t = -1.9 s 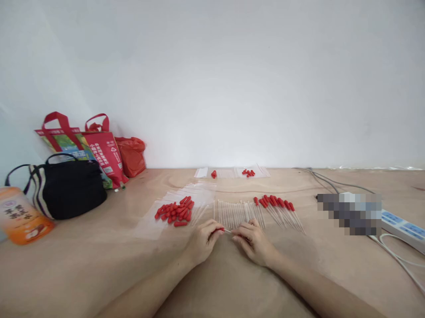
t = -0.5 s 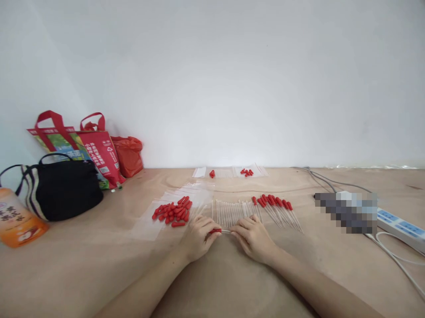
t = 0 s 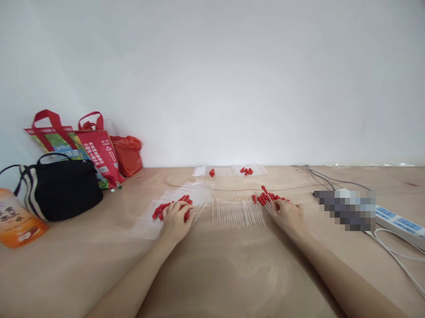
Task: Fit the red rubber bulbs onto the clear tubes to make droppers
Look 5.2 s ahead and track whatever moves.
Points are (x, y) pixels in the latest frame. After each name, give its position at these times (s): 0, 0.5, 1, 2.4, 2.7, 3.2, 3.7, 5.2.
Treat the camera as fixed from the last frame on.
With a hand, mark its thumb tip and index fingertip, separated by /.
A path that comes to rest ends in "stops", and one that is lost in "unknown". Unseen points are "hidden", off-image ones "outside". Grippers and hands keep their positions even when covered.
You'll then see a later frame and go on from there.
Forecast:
red rubber bulb: hidden hidden hidden (215, 219) (218, 223) (220, 230) (221, 235) (261, 196)
clear tube: hidden hidden hidden (235, 220) (233, 224) (231, 231) (232, 234) (266, 206)
left hand: (193, 212)/(193, 209) (192, 211)/(189, 211) (190, 213)/(186, 214) (211, 220)/(213, 222) (217, 225)/(220, 222) (222, 230)/(225, 232) (224, 236)/(227, 241) (191, 215)/(186, 213)
right hand: (273, 203)/(273, 210) (262, 206)/(266, 210) (261, 208)/(265, 212) (242, 224)/(236, 223) (239, 228)/(234, 228) (237, 233)/(231, 233) (239, 234)/(232, 234) (265, 203)/(269, 204)

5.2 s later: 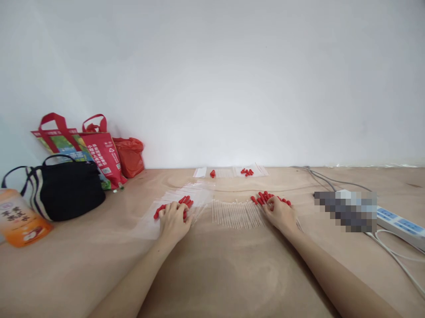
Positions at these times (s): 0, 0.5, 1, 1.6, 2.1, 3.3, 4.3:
red rubber bulb: hidden hidden hidden (208, 217) (219, 224) (222, 232) (262, 197)
clear tube: hidden hidden hidden (246, 212) (233, 226) (231, 231) (269, 206)
left hand: (192, 215)/(187, 213) (184, 210)/(182, 210) (181, 211)/(185, 209) (205, 218)/(211, 213) (221, 226)/(225, 224) (224, 234)/(228, 237) (201, 218)/(197, 215)
right hand: (265, 204)/(269, 205) (259, 210)/(261, 213) (258, 210)/(262, 216) (249, 215)/(247, 217) (238, 229)/(235, 231) (235, 231)/(233, 239) (267, 202)/(269, 205)

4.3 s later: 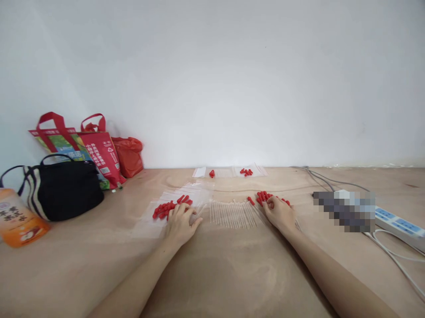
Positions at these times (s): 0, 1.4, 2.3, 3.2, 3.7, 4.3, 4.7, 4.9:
red rubber bulb: hidden (205, 213) (218, 228) (221, 237) (221, 230) (254, 198) hidden hidden
clear tube: hidden (241, 213) (229, 229) (230, 236) (229, 231) (259, 207) hidden hidden
left hand: (200, 218)/(196, 216) (203, 215)/(205, 215) (219, 228)/(223, 231) (224, 239)/(226, 243) (222, 233)/(227, 233) (198, 218)/(193, 217) (186, 208)/(183, 208) (183, 209)/(180, 209)
right hand: (266, 202)/(268, 205) (246, 217)/(242, 214) (236, 232)/(228, 231) (236, 234)/(233, 241) (234, 234)/(231, 238) (258, 203)/(261, 209) (252, 210)/(254, 214) (253, 211)/(256, 216)

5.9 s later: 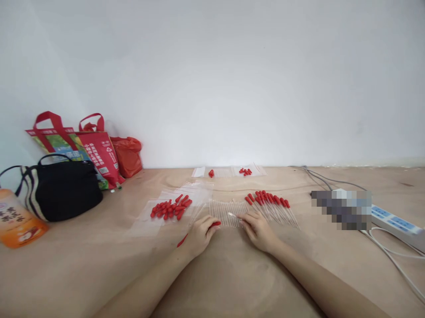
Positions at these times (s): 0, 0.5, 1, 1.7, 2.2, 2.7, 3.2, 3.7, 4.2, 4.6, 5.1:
red rubber bulb: (216, 224) (216, 225) (219, 233) (218, 230) (255, 197) hidden hidden hidden hidden hidden hidden
clear tube: (237, 217) (228, 226) (230, 232) (227, 231) (260, 206) hidden hidden hidden hidden hidden hidden
red rubber bulb: (181, 241) (181, 241) (181, 241) (181, 241) (181, 241) (183, 238) (203, 220) (214, 226) (217, 230) (219, 235) (219, 237)
clear tube: hidden hidden hidden hidden hidden hidden (248, 211) (230, 225) (229, 230) (229, 233) (228, 236)
left hand: (217, 226)/(221, 224) (218, 226)/(223, 228) (221, 234)/(223, 239) (219, 234)/(224, 232) (193, 230)/(188, 225) (187, 244)/(182, 234) (208, 223)/(208, 224) (218, 229)/(222, 228) (219, 232)/(223, 236) (221, 236)/(224, 242) (223, 239)/(225, 245)
right hand: (243, 222)/(235, 219) (234, 231)/(227, 230) (236, 233)/(228, 232) (232, 234)/(230, 237) (261, 203)/(261, 205) (249, 209)/(252, 213) (250, 208)/(251, 213) (238, 229)/(232, 229) (236, 233)/(230, 234) (243, 234)/(228, 232) (234, 235)/(231, 244)

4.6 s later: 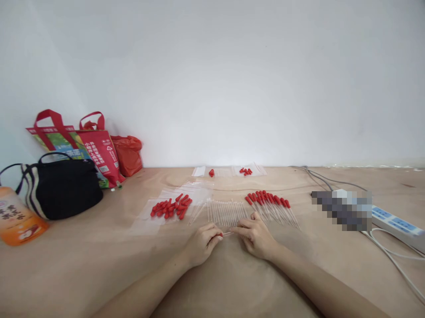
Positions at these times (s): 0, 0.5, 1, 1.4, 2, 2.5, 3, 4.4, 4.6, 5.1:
red rubber bulb: (219, 235) (219, 237) (220, 234) (229, 209) (260, 194) (265, 193) stops
clear tube: (229, 233) (228, 236) (229, 233) (242, 218) (266, 207) (268, 207) hidden hidden hidden hidden
clear tube: hidden hidden hidden hidden hidden hidden hidden (232, 222) (230, 224) (228, 231)
left hand: (221, 236)/(224, 241) (223, 238)/(225, 245) (220, 235)/(224, 239) (212, 228)/(216, 216) (190, 215)/(189, 211) (186, 213)/(187, 212) (185, 214)/(186, 213) (217, 228)/(219, 225) (217, 227)/(221, 223) (220, 231)/(224, 234)
right hand: (243, 234)/(228, 232) (234, 235)/(231, 244) (234, 232)/(232, 236) (243, 219)/(242, 222) (267, 203)/(267, 204) (268, 202)/(269, 200) (246, 210)/(250, 215) (239, 224)/(232, 224) (238, 227)/(229, 226) (235, 232)/(228, 233)

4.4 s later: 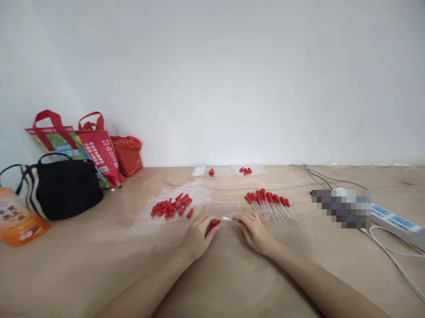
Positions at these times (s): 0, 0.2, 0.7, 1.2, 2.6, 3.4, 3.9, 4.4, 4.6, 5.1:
red rubber bulb: (214, 224) (215, 224) (218, 230) (220, 235) hidden hidden hidden hidden hidden hidden
clear tube: (232, 221) (230, 223) (229, 230) (230, 234) hidden hidden hidden hidden hidden hidden
red rubber bulb: (190, 213) (190, 213) (190, 213) (190, 213) (190, 213) (195, 211) (218, 226) (217, 226) (219, 230) (221, 234)
clear tube: hidden hidden hidden hidden hidden (241, 209) (237, 222) (230, 227) (229, 230) (232, 232)
left hand: (217, 227)/(219, 223) (217, 226)/(221, 222) (220, 230)/(224, 233) (223, 237)/(226, 241) (191, 214)/(191, 213) (196, 212)/(199, 213) (221, 228)/(224, 227) (221, 227)/(225, 227) (222, 230)/(225, 233) (224, 234)/(227, 239)
right hand: (239, 223)/(232, 222) (238, 226)/(229, 225) (235, 231)/(228, 231) (235, 233)/(232, 239) (247, 205)/(249, 209) (243, 208)/(245, 212) (243, 227)/(235, 225) (237, 233)/(230, 231) (239, 232)/(230, 231) (245, 233)/(231, 231)

